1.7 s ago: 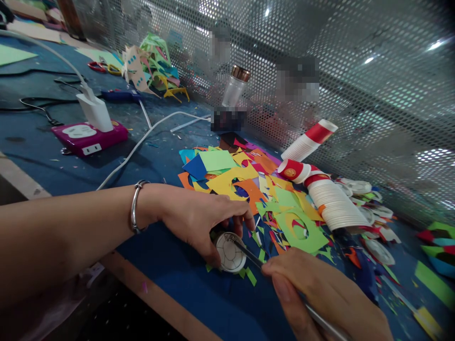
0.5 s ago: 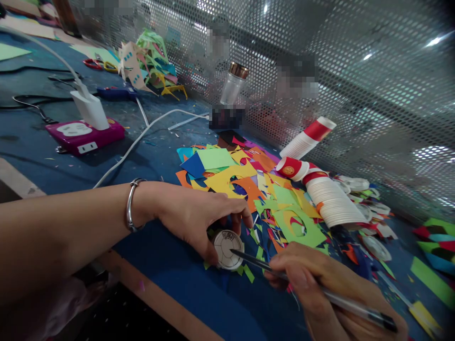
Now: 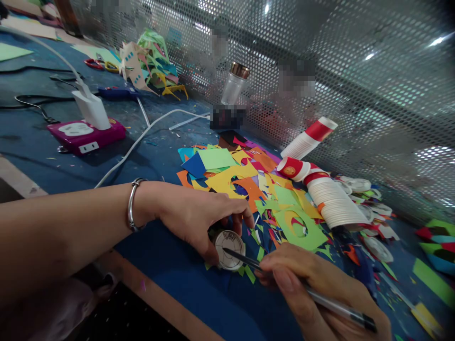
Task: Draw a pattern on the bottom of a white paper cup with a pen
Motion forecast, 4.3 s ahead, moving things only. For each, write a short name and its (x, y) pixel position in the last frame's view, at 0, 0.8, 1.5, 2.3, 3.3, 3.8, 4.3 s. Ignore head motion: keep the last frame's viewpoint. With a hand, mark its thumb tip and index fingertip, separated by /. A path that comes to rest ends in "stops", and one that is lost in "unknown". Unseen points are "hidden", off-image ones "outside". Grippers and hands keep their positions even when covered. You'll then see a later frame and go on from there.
right hand: (281, 267)/(264, 272) (278, 272)/(263, 280) (281, 269)/(265, 282) (281, 268)/(265, 281) (279, 265)/(262, 274) (277, 265)/(260, 272) (274, 263)/(259, 269)

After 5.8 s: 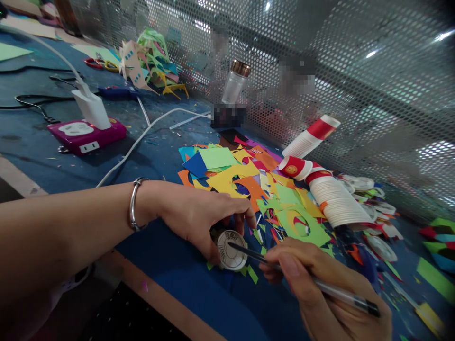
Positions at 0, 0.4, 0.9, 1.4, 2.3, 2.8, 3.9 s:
clear pen with black tip: (304, 277) (301, 278) (316, 292) (304, 278) (306, 279) (319, 284) (301, 288)
right hand: (283, 259)/(267, 262) (283, 263)/(267, 265) (290, 266)/(272, 273) (283, 262)/(268, 262) (283, 262)/(269, 262) (295, 262)/(277, 265) (282, 267)/(268, 275)

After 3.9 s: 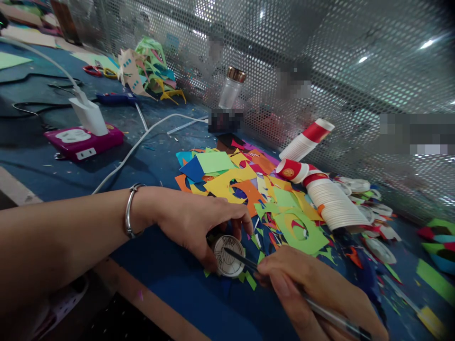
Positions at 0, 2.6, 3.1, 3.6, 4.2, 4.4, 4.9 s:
clear pen with black tip: (297, 294) hidden hidden (316, 307) (316, 285) (307, 274) (300, 266)
left hand: (210, 273)/(250, 238) (207, 273)/(248, 237) (212, 274)/(249, 237) (214, 277)/(249, 237) (208, 268)/(249, 239) (211, 271)/(245, 242) (214, 274)/(244, 249)

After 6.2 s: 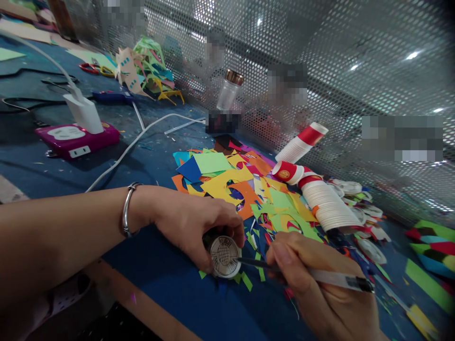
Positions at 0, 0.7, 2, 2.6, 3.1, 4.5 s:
clear pen with black tip: (306, 273) (305, 283) (310, 291) (310, 290) (286, 290) (310, 281)
right hand: (276, 246)/(269, 270) (274, 255)/(272, 285) (272, 258)/(268, 286) (276, 258)/(274, 289) (259, 267)/(248, 280) (281, 256)/(267, 268)

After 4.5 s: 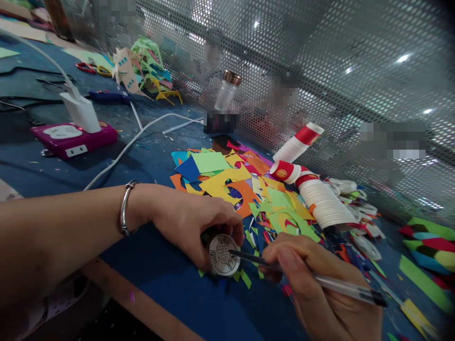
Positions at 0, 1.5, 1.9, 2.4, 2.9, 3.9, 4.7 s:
clear pen with black tip: (307, 276) (308, 280) (302, 283) (313, 287) (301, 284) (289, 281) (308, 298)
right hand: (279, 252)/(266, 264) (279, 249)/(266, 269) (271, 257)/(260, 272) (281, 256)/(266, 269) (273, 261)/(260, 271) (263, 257)/(250, 267) (278, 268)/(266, 286)

